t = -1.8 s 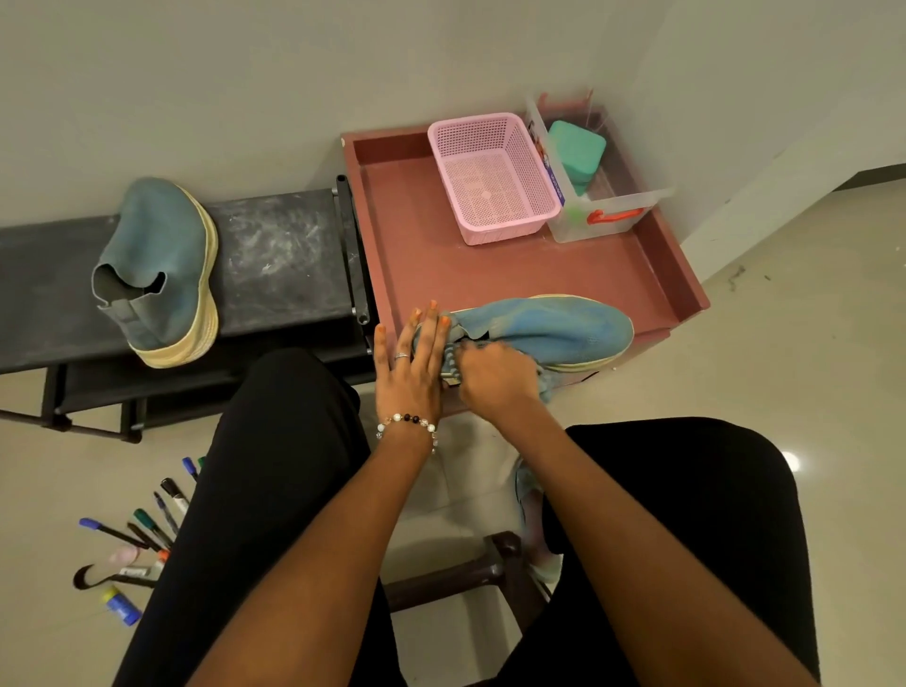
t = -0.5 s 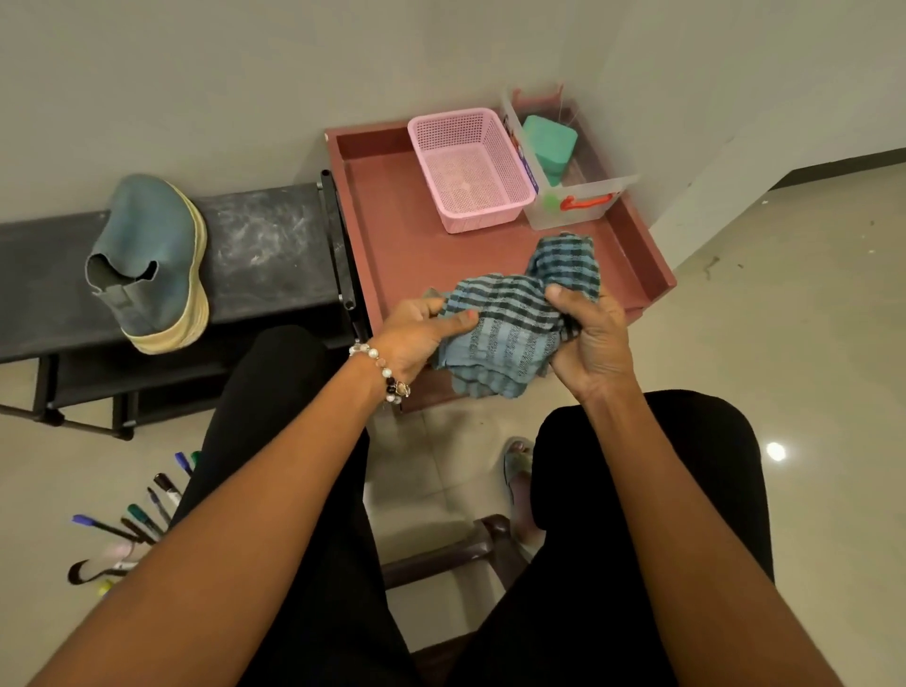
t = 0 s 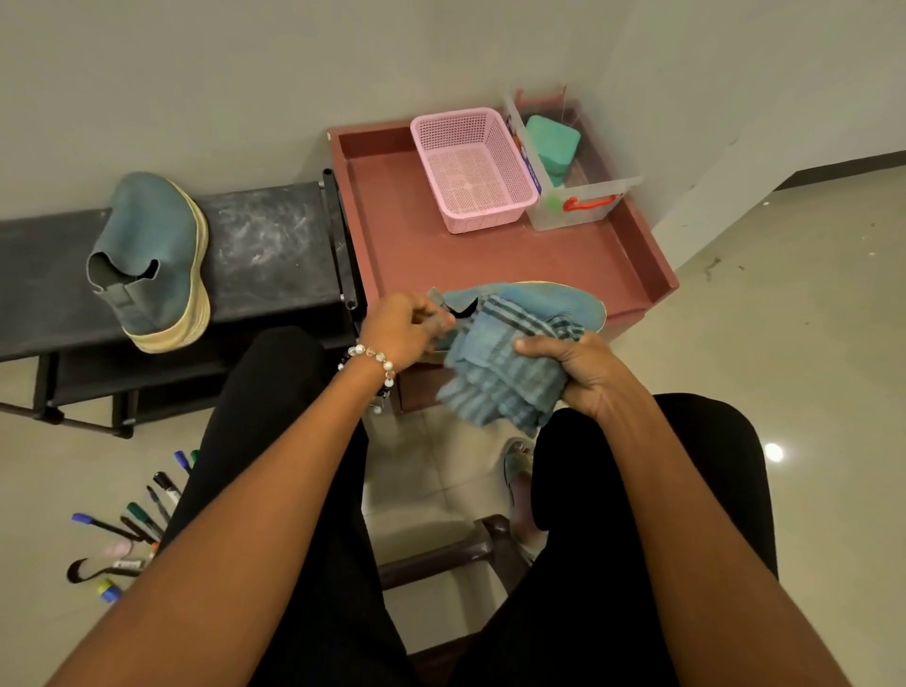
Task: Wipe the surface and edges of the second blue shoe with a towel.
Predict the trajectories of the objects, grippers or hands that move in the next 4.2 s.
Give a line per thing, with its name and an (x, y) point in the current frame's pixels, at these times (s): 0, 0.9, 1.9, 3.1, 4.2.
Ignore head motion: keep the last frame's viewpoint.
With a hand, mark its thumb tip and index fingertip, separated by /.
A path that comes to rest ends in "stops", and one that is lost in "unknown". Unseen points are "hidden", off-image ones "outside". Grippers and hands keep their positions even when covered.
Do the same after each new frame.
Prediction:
blue slip-on shoe: (524, 296) (509, 302) (507, 313) stops
blue striped towel: (504, 361) (491, 331) (510, 351) (478, 354) (478, 354)
left hand: (451, 318)/(449, 319) (408, 342)/(430, 287) (420, 352)/(432, 294) (423, 342)/(434, 287) (418, 337)/(436, 286)
right hand: (511, 352)/(518, 337) (512, 356)/(494, 306) (535, 368)/(512, 327) (506, 360)/(479, 322) (506, 370)/(473, 331)

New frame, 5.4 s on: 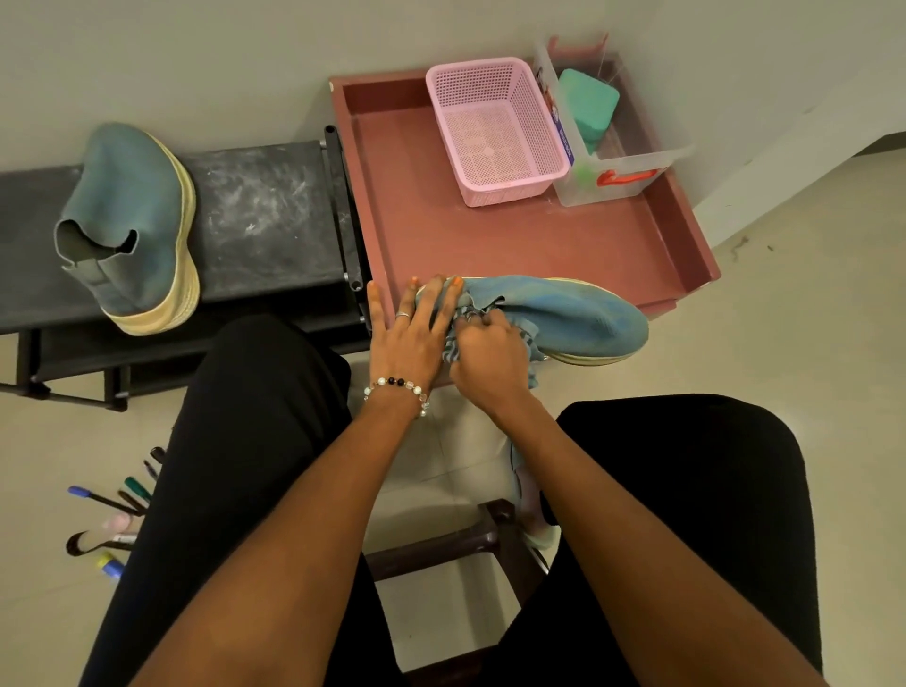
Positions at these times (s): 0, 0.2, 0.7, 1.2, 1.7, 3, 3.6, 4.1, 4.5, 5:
blue slip-on shoe: (538, 312) (541, 311) (526, 314) (532, 296) (529, 291) (534, 290) (534, 296) (523, 295) (525, 300) (532, 290)
blue striped towel: (481, 320) (462, 345) (602, 354) (523, 329) (528, 332) (509, 320) (510, 324) (539, 319) (592, 344) (514, 336)
left hand: (441, 332)/(452, 270) (425, 326)/(451, 272) (432, 326)/(449, 275) (462, 363)/(473, 324) (466, 361)/(471, 335) (473, 341)/(472, 311) (473, 349)/(470, 315) (470, 362)/(469, 325) (456, 375)/(464, 330) (470, 357)/(472, 327)
right hand: (466, 346)/(463, 329) (476, 356)/(452, 328) (637, 359)/(612, 350) (527, 357)/(522, 319) (560, 362)/(528, 323) (504, 362)/(486, 315) (512, 360)/(493, 303) (524, 364)/(522, 306) (611, 371)/(574, 321) (530, 359)/(505, 308)

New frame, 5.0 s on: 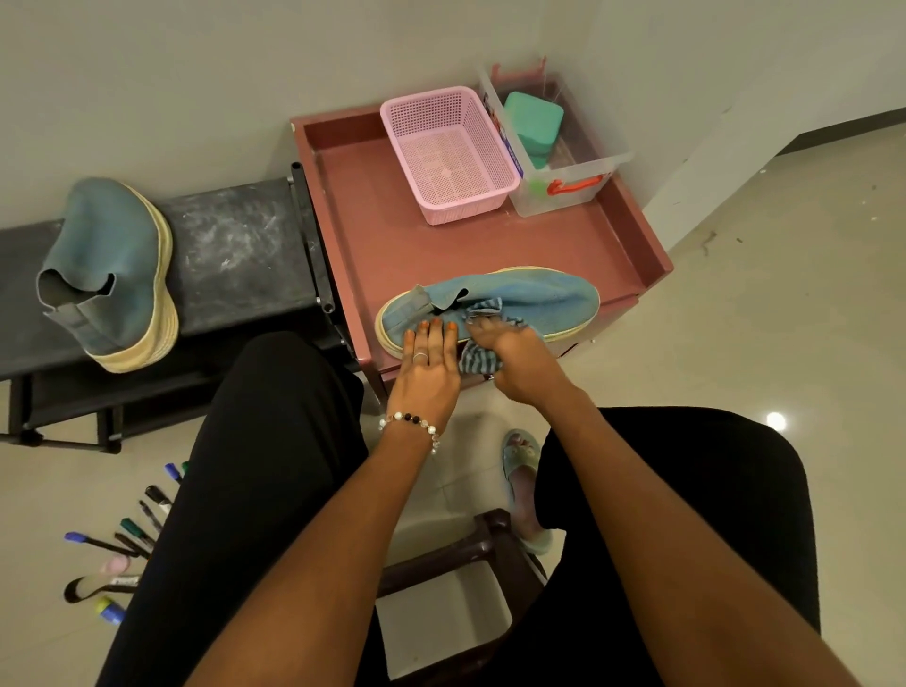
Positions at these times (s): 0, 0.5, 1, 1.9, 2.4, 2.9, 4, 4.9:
blue striped towel: (480, 341) (577, 343) (531, 346) (491, 344) (460, 336) (455, 341) (545, 344) (491, 324)
left hand: (439, 365)/(440, 337) (432, 361)/(441, 328) (433, 362)/(436, 338) (434, 365)/(435, 336) (423, 376)/(434, 316) (430, 388)/(432, 321) (435, 377)/(436, 315) (440, 382)/(438, 316)
right hand: (497, 362)/(469, 316) (536, 353)/(527, 315) (534, 366)/(512, 326) (516, 351)/(471, 326) (463, 342)/(444, 320) (458, 345)/(438, 321) (554, 361)/(536, 336) (479, 351)/(483, 319)

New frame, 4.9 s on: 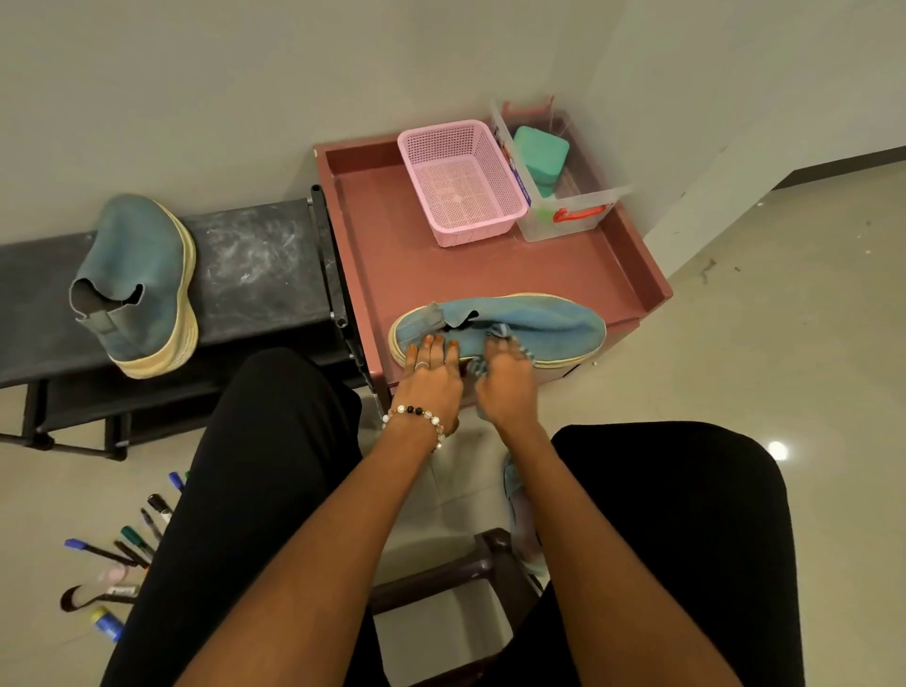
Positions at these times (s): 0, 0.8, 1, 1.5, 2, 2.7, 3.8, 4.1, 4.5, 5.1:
blue slip-on shoe: (498, 319) (507, 330) (501, 322) (504, 328) (502, 328) (500, 320) (501, 327) (513, 318) (502, 326) (511, 333)
blue striped towel: (498, 343) (584, 333) (544, 345) (644, 353) (580, 369) (524, 369) (606, 367) (505, 362) (573, 376) (583, 372)
left hand: (448, 397)/(447, 333) (465, 382)/(487, 329) (471, 383)/(486, 329) (465, 382)/(486, 328) (467, 384)/(486, 329) (468, 384)/(484, 328) (471, 386)/(486, 328) (464, 387)/(481, 326) (461, 389)/(484, 328) (440, 350)/(466, 328)
right hand: (487, 368)/(490, 338) (569, 367)/(599, 332) (510, 365)/(530, 335) (584, 369)/(582, 331) (589, 389)/(564, 355) (548, 393)/(514, 348) (551, 368)/(559, 345) (521, 381)/(497, 344) (519, 374)/(536, 344) (606, 380)/(613, 358)

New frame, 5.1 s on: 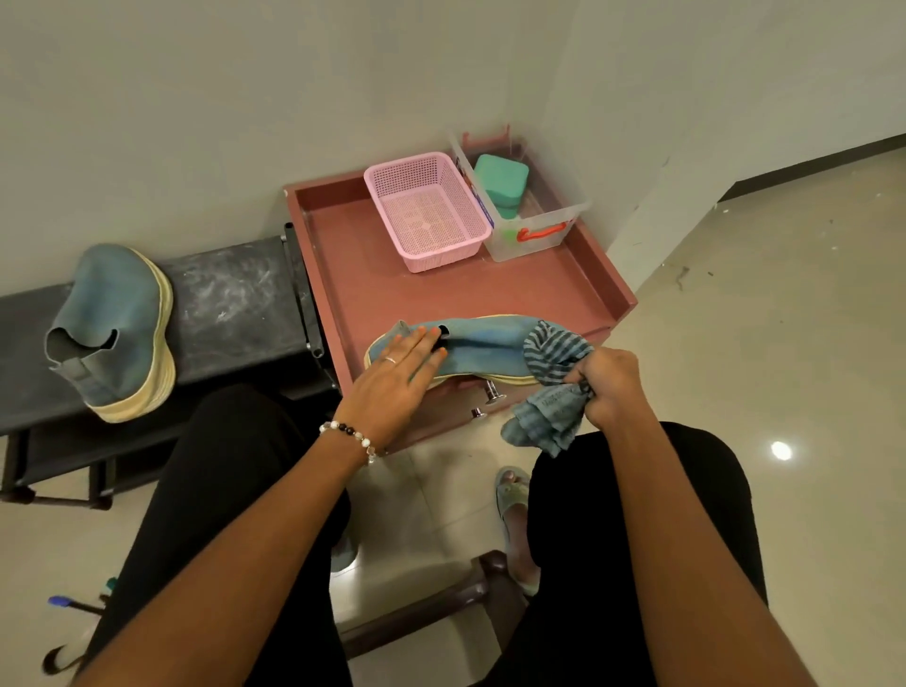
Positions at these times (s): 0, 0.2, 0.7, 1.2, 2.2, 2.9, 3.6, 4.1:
blue slip-on shoe: (478, 350) (476, 348) (474, 339) (483, 325) (470, 322) (475, 311) (474, 313) (478, 300)
blue striped towel: (551, 382) (537, 380) (538, 374) (562, 317) (511, 320) (419, 341) (445, 344) (433, 322)
left hand: (409, 371)/(435, 348) (381, 376)/(409, 335) (389, 362)/(405, 325) (421, 368)/(419, 316) (402, 369)/(397, 312) (381, 379)/(384, 303) (395, 371)/(361, 292) (397, 371)/(382, 310)
right hand: (574, 389)/(577, 367) (556, 385)/(558, 365) (563, 368)/(539, 342) (588, 322)/(583, 281) (527, 352)/(521, 307) (446, 399)/(423, 347) (459, 376)/(446, 341) (447, 345)/(439, 308)

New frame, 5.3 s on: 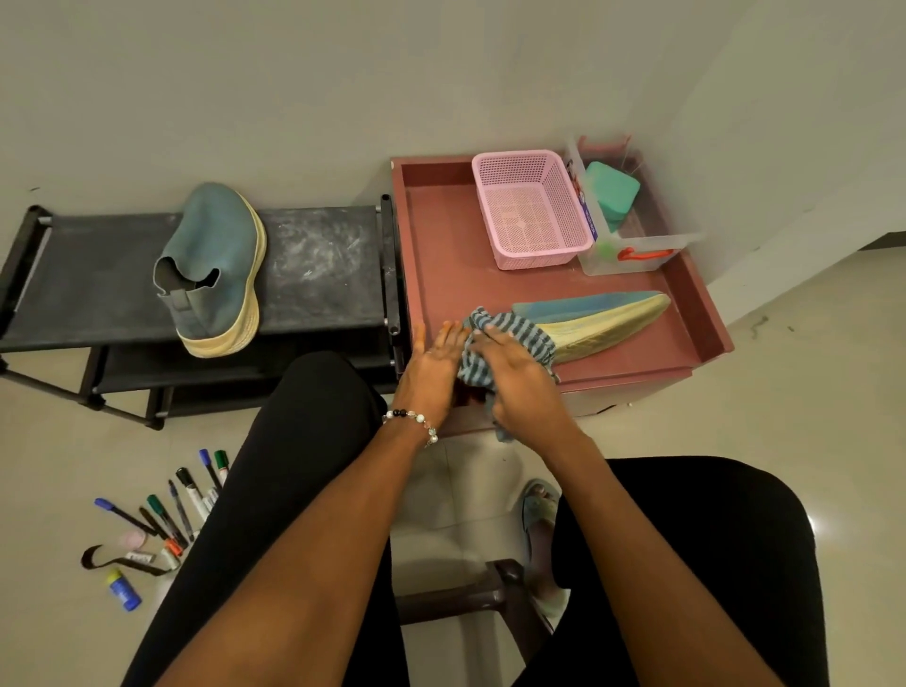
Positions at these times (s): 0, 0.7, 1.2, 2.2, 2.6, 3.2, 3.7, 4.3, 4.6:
blue slip-on shoe: (561, 324) (573, 331) (578, 335) (561, 336) (599, 332) (558, 337) (558, 327) (562, 336) (576, 338)
blue striped towel: (503, 343) (530, 369) (514, 370) (580, 349) (561, 373) (557, 375) (603, 367) (634, 368) (631, 377)
left hand: (443, 354)/(461, 311) (444, 355)/(473, 317) (448, 362)/(474, 323) (485, 358)/(493, 307) (495, 365)/(531, 319) (488, 379)/(529, 324) (489, 388)/(524, 334) stops
right hand: (506, 389)/(480, 339) (560, 398)/(537, 347) (539, 397)/(511, 349) (557, 406)/(568, 354) (575, 388)/(567, 361) (597, 409)/(585, 365) (567, 389)/(563, 364) (587, 382)/(586, 361) (648, 416)/(645, 349)

